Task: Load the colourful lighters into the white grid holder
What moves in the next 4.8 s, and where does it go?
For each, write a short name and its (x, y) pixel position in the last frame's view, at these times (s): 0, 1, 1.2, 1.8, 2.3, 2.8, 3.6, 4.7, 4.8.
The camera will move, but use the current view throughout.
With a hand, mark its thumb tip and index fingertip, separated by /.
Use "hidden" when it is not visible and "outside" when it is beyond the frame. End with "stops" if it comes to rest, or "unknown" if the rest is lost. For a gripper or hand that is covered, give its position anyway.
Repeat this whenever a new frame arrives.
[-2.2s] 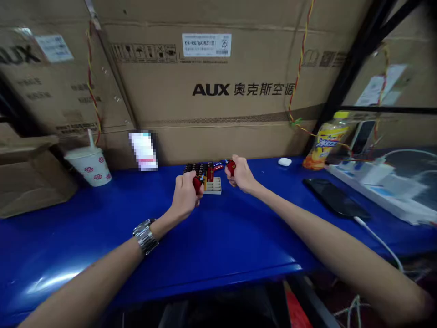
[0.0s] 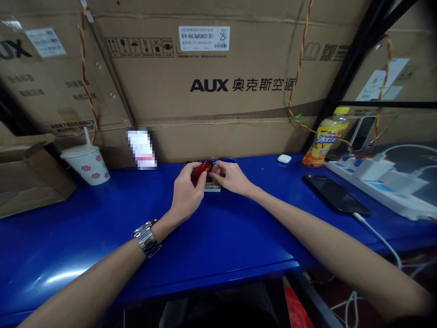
red lighter: (202, 170) (205, 170) (204, 175) (213, 175) stops
red lighter: hidden hidden hidden hidden hidden (218, 170) (220, 160) (219, 173) (219, 173)
left hand: (205, 173)/(204, 166) (207, 175)/(205, 168) (208, 176)/(204, 169) (200, 172)/(198, 168) (199, 172)/(198, 168) (202, 174)/(202, 172) (209, 172)/(207, 167) (197, 160)/(200, 178) (201, 162)/(198, 184)
right hand: (209, 174)/(214, 177) (216, 165)/(212, 165) (211, 166)/(212, 168) (213, 168)/(217, 170) (224, 162)/(220, 162) (222, 171)/(218, 166) (212, 162)/(222, 160) (220, 176)/(218, 176) (220, 177)/(218, 176)

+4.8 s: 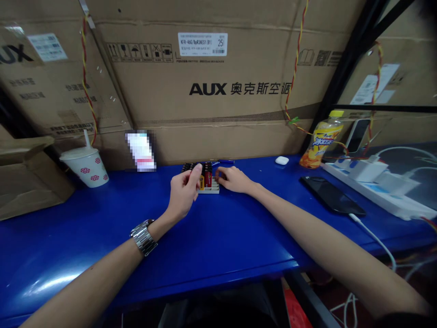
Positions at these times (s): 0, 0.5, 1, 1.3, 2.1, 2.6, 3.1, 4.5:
white grid holder: (207, 188) (207, 188) (207, 188) (207, 188) (207, 188) (201, 186) (215, 214) (195, 192)
red lighter: (196, 180) (195, 179) (197, 179) (200, 180) (209, 181) (208, 181) (213, 222) (203, 188)
left hand: (199, 164)/(197, 186) (207, 176)/(197, 188) (206, 181)/(197, 187) (206, 183)/(200, 188) (190, 171)/(191, 170) (187, 163)/(186, 161) (202, 183)/(208, 181) (184, 168)/(184, 172)
right hand: (218, 178)/(216, 177) (219, 179)/(217, 178) (218, 174)/(217, 174) (209, 170)/(214, 175) (210, 176)/(215, 175) (221, 156)/(221, 160) (190, 170)/(189, 162) (221, 174)/(214, 171)

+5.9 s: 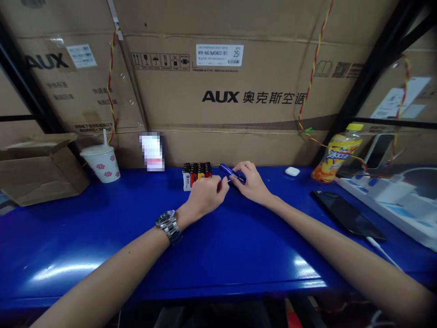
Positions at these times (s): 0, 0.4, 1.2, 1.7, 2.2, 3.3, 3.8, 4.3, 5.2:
blue lighter: (229, 171) (229, 174) (227, 181) (223, 183) (217, 182) (216, 181) (216, 181) (216, 181) (207, 175)
blue lighter: hidden hidden hidden hidden hidden (242, 175) (250, 175) (250, 175) (217, 167)
left hand: (225, 179)/(219, 189) (221, 175)/(217, 177) (226, 173)/(220, 188) (227, 183)/(221, 191) (225, 184)/(218, 190) (221, 183)/(217, 186) (222, 183)/(217, 186) (222, 183)/(216, 186) (213, 176)/(208, 180)
right hand: (232, 177)/(233, 174) (230, 181)/(231, 182) (233, 178)/(234, 177) (236, 173)/(236, 173) (234, 175)/(237, 174) (239, 179)/(239, 178) (250, 162)/(249, 177) (251, 166)/(247, 176) (219, 159)/(217, 163)

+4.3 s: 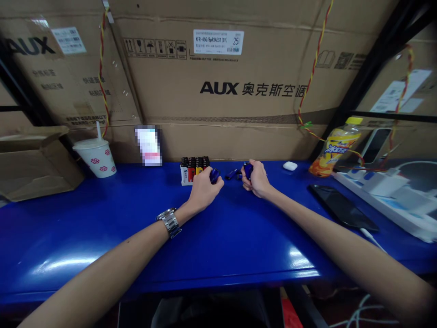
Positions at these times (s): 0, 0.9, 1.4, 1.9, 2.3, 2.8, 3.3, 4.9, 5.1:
white grid holder: (191, 179) (191, 179) (191, 179) (191, 179) (191, 179) (191, 179) (191, 179) (199, 180) (202, 180)
blue lighter: (214, 175) (205, 169) (206, 169) (208, 171) (208, 171) (209, 170) (208, 171) (213, 167) (213, 167)
blue lighter: (248, 169) (215, 162) (213, 162) (211, 160) (211, 160) (211, 160) hidden hidden hidden
left hand: (220, 178)/(214, 181) (211, 170)/(206, 174) (212, 172)/(208, 175) (213, 172)/(209, 176) (213, 173)/(209, 176) (213, 172)/(210, 176) (214, 174)/(210, 176) (181, 155)/(189, 162) (182, 155)/(189, 162)
right hand: (249, 160)/(245, 170) (217, 153)/(215, 157) (212, 156)/(213, 163) (213, 165)/(214, 173) (218, 162)/(210, 152) (224, 173)/(209, 157) (213, 165)/(214, 169) (242, 180)/(228, 174) (239, 178)/(227, 175)

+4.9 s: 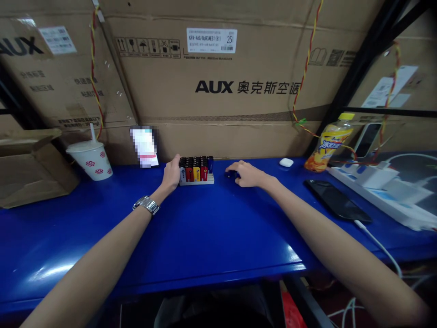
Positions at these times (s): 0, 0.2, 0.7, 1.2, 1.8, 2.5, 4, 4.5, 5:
blue lighter: (233, 174) (230, 173) (225, 163) (229, 165) (225, 165) (215, 167) stops
blue lighter: hidden hidden hidden hidden hidden hidden (233, 173) (236, 157) (241, 158)
right hand: (239, 178)/(226, 172) (237, 176)/(224, 173) (221, 165)/(219, 166) (223, 168)/(233, 171) (224, 157)/(219, 167) (219, 164)/(217, 162) (231, 180)/(231, 174) (229, 160)/(233, 159) (230, 158)/(240, 163)

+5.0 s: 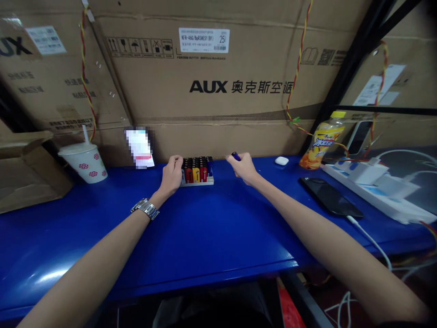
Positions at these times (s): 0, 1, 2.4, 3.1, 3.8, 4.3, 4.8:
blue lighter: (236, 158) (215, 169) (211, 168) (211, 168) hidden hidden hidden
blue lighter: hidden hidden (234, 159) (233, 161) (212, 170) stops
right hand: (225, 157)/(235, 163) (213, 164)/(217, 166) (233, 164)/(232, 161) (234, 147)/(232, 165) (214, 164)/(215, 162) (217, 172)/(211, 161) (220, 174)/(212, 158)

